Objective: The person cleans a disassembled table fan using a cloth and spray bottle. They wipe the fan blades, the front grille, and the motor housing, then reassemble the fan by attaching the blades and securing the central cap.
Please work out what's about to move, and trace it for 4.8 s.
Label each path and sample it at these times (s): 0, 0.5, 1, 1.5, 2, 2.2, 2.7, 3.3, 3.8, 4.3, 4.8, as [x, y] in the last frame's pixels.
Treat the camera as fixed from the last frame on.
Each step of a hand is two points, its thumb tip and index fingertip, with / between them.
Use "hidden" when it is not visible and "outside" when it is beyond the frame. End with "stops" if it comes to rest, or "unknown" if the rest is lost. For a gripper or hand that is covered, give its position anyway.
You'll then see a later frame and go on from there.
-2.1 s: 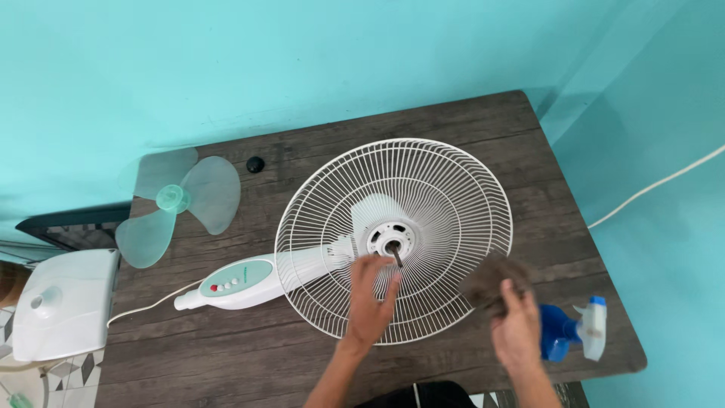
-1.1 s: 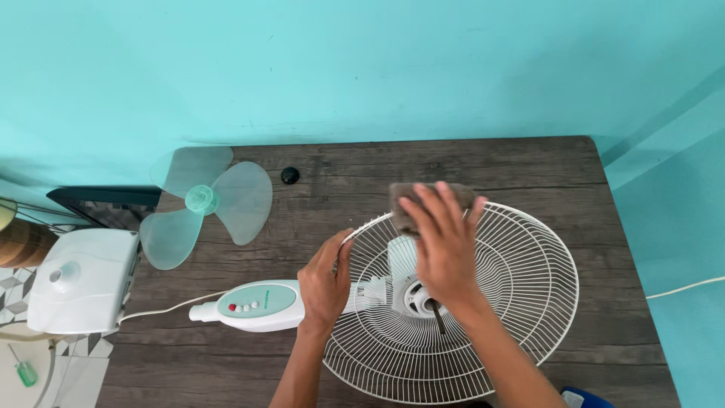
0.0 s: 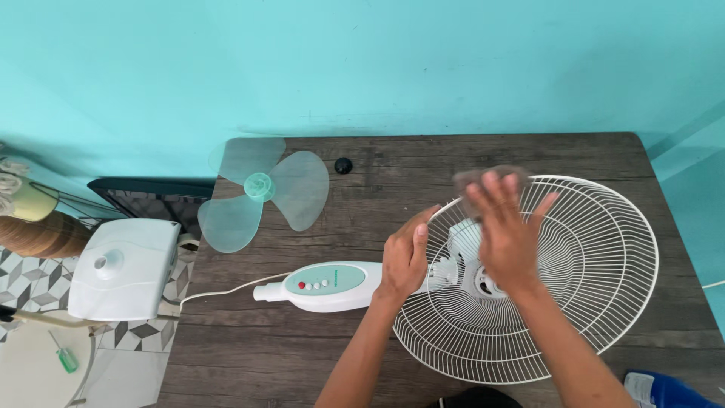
brown cleaning cloth: [489, 189] [447, 209] [579, 183] [396, 285] [446, 378] [508, 400] [579, 351] [533, 391] [581, 405] outside outside
white fan body with wire grille: [487, 278] [503, 276] [504, 280] [507, 279] [501, 276] [507, 276] [501, 273] stops
left hand: [421, 223]/[434, 210] [403, 222]/[427, 216] [400, 234]/[433, 236] [369, 245]/[392, 227] [395, 269]/[391, 253] [404, 296]/[382, 279] [438, 367]/[426, 361] [469, 386]/[463, 383] [519, 407]/[515, 405] [535, 404]/[532, 400] [527, 400]/[525, 398]
right hand: [483, 210]/[472, 184] [446, 237]/[430, 210] [550, 204]/[563, 168] [400, 324]/[381, 298] outside/[445, 402] outside/[503, 407] [573, 375]/[566, 342] [561, 390]/[546, 375] [587, 407]/[598, 401] outside outside

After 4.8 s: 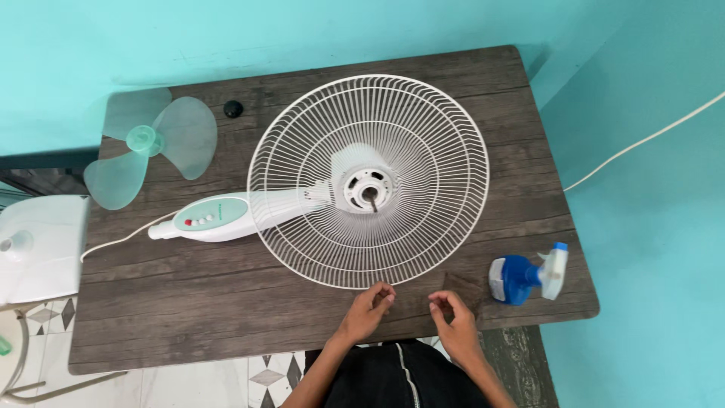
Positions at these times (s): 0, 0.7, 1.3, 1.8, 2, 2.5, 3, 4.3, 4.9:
translucent green three-blade propeller: [143, 141] [143, 141] [143, 141] [140, 144] [142, 146] [114, 146] [190, 189] [373, 232] [372, 231]
left hand: [394, 297]/[394, 296] [218, 278]/[227, 276] [110, 210]/[111, 209] [125, 207]/[122, 211] [119, 209]/[111, 210] [90, 227]/[81, 218] [113, 253]/[109, 227] [277, 255]/[271, 241] [276, 238]/[276, 217]
right hand: [433, 304]/[433, 297] [246, 295]/[243, 291] [200, 185]/[200, 177] [206, 162]/[227, 149] [216, 169]/[226, 157] [205, 168]/[209, 162] [290, 238]/[301, 224] [363, 257]/[382, 220] [360, 250]/[391, 219]

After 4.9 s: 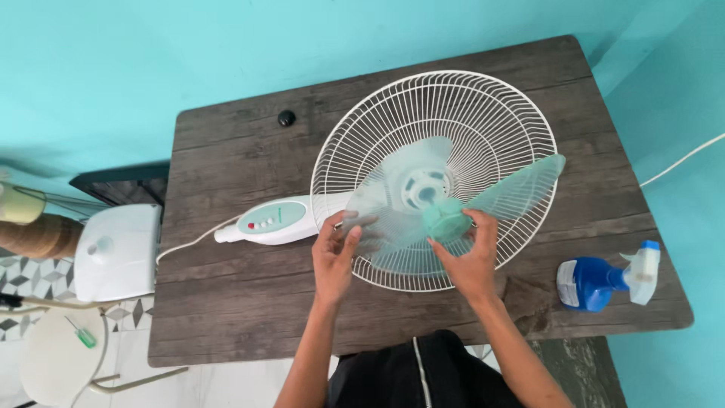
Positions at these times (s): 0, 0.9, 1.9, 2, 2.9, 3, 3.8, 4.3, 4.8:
translucent green three-blade propeller: [446, 220] [441, 211] [438, 204] [438, 204] [437, 206] [435, 205] [441, 204] [436, 204] [432, 197]
left hand: [355, 227]/[353, 208] [420, 221]/[397, 178] [421, 205]/[407, 176] [421, 206]/[406, 178] [409, 246]/[385, 217] [412, 248]/[394, 219] [415, 249]/[406, 227] [415, 248]/[410, 221] [353, 155]/[327, 129]
right hand: [432, 240]/[464, 208] [422, 229]/[465, 198] [416, 220]/[461, 200] [416, 220]/[461, 197] [438, 239]/[453, 228] [445, 242]/[451, 235] [440, 218]/[455, 189] [434, 216]/[443, 186] [428, 220]/[449, 181]

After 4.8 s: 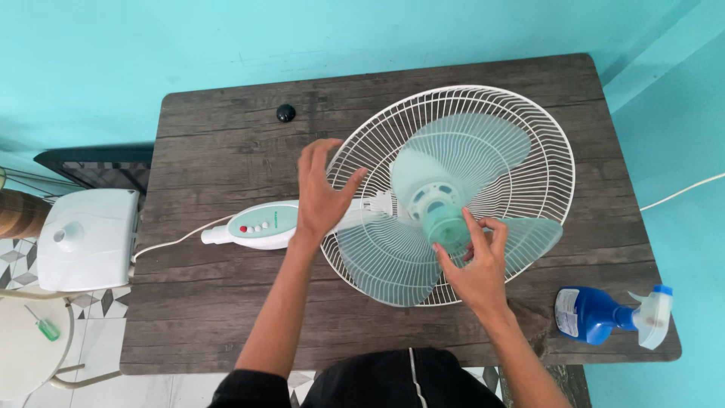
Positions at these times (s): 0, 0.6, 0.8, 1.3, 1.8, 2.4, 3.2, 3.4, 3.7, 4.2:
translucent green three-blade propeller: [447, 228] [444, 221] [446, 224] [444, 223] [445, 220] [442, 221] [448, 209] [446, 207] [443, 213] [436, 211]
left hand: [364, 173]/[338, 143] [367, 162]/[365, 158] [367, 161]/[362, 161] [329, 163]/[340, 144] [365, 208]/[328, 173] [328, 192]/[329, 174] [337, 194]/[344, 191] [328, 195]/[341, 189] [321, 191]/[340, 186] [306, 207]/[321, 199]
right hand: [438, 247]/[464, 209] [431, 234]/[458, 205] [434, 234]/[463, 218] [403, 287]/[423, 253] [444, 233]/[453, 220] [443, 231]/[456, 213] [425, 221]/[470, 200] [427, 213]/[466, 221] [435, 215]/[459, 234] [390, 260]/[406, 275]

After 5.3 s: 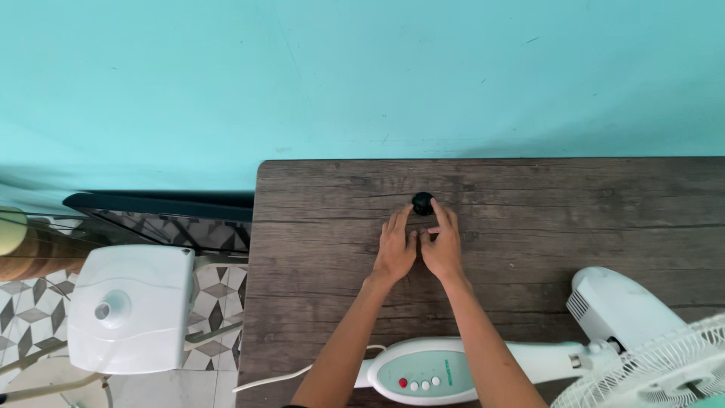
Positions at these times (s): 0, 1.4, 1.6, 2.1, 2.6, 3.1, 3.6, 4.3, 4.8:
round black fan cap: [423, 204] outside outside outside outside outside outside outside outside
left hand: [412, 235]/[410, 202] outside outside outside outside outside outside outside outside
right hand: [425, 231]/[433, 199] outside outside outside outside outside outside outside outside

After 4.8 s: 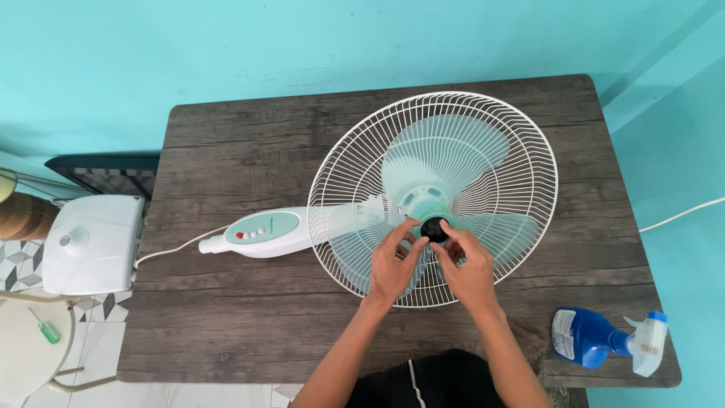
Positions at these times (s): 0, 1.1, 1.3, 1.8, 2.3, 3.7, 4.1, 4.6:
left hand: [427, 241]/[419, 220] [422, 240]/[418, 221] [421, 240]/[415, 220] [421, 247]/[415, 219] [420, 248]/[414, 219] [419, 239]/[416, 218] [415, 238]/[415, 220] [336, 216]/[318, 207]
right hand: [430, 245]/[440, 223] [435, 250]/[431, 228] [432, 250]/[445, 225] [431, 253]/[444, 227] [434, 253]/[439, 221] [426, 241]/[444, 216] [426, 242]/[436, 220] [425, 256]/[452, 211]

